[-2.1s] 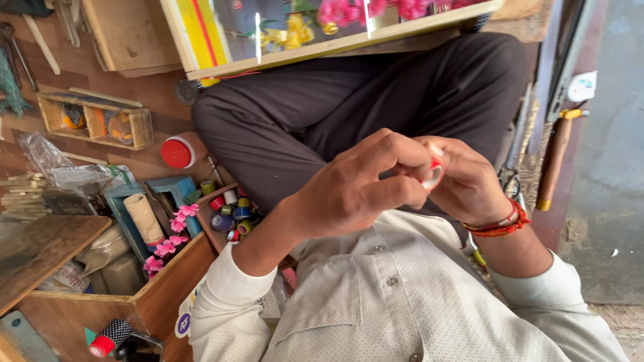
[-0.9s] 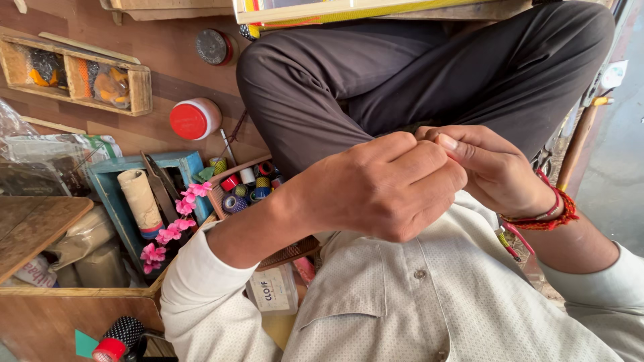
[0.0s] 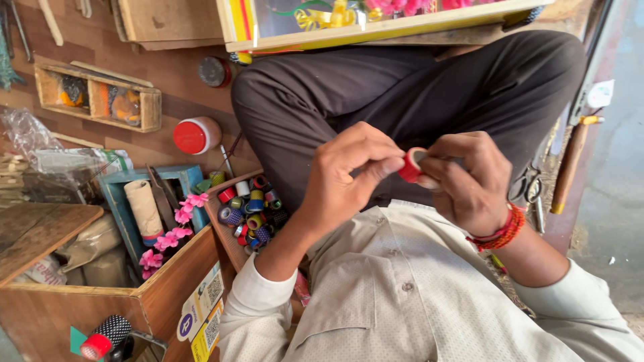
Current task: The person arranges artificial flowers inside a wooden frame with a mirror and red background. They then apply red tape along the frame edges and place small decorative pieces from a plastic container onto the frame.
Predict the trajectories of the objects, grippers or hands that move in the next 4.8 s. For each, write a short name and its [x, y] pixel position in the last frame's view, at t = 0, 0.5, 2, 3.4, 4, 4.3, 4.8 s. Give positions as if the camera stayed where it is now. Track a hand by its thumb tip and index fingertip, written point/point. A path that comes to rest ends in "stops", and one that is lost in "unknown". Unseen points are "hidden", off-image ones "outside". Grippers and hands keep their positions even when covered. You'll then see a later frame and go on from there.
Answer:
red tape roll with its pulled-out strip: [413, 165] [418, 149] [402, 53] [421, 7] outside outside outside
clear plastic container of decorative pieces: hidden hidden hidden [112, 125] [112, 125] [112, 124] [36, 95]
clear plastic lid with label: hidden hidden hidden [95, 126] [95, 126] [112, 119] [44, 94]
left hand: [400, 159]/[395, 152] [379, 136]/[399, 136] [215, 52]/[209, 57] [222, 18]/[213, 13] outside outside outside
right hand: [410, 172]/[419, 156] [419, 162]/[424, 147] unknown

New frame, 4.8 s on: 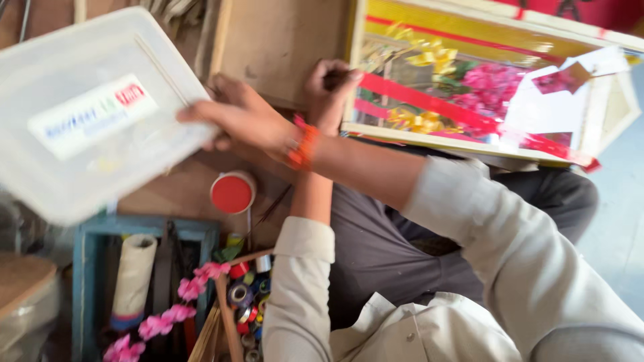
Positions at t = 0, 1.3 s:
clear plastic container of decorative pieces: [101, 119] [460, 221]
clear plastic lid with label: [95, 116] [447, 219]
left hand: [357, 75]/[345, 74] [318, 67]/[310, 67]
right hand: [192, 115]/[202, 105] [410, 210]/[410, 175]

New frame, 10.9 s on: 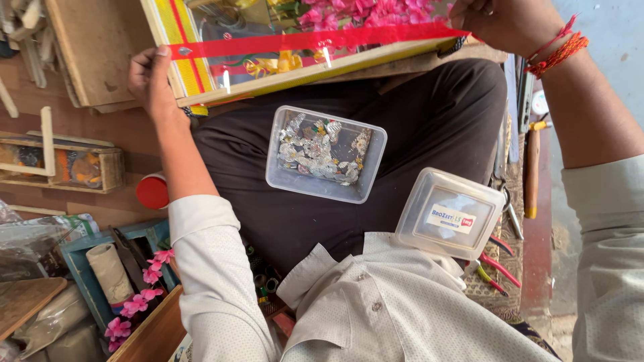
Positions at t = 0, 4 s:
right hand: [458, 18]/[456, 17] [335, 146]/[325, 146]

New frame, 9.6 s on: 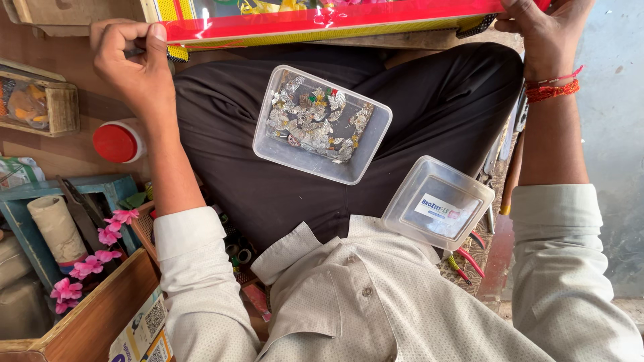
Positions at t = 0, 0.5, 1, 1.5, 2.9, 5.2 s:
red tape roll with its pulled-out strip: [347, 17] [344, 16] [331, 13] [326, 15] [335, 16] [335, 16]
left hand: [159, 22]/[151, 34] [155, 19]/[136, 19] [485, 94]/[470, 0] [509, 83]/outside [236, 72]/[162, 15] [213, 66]/[127, 19]
right hand: outside outside outside outside [470, 27]/outside unknown

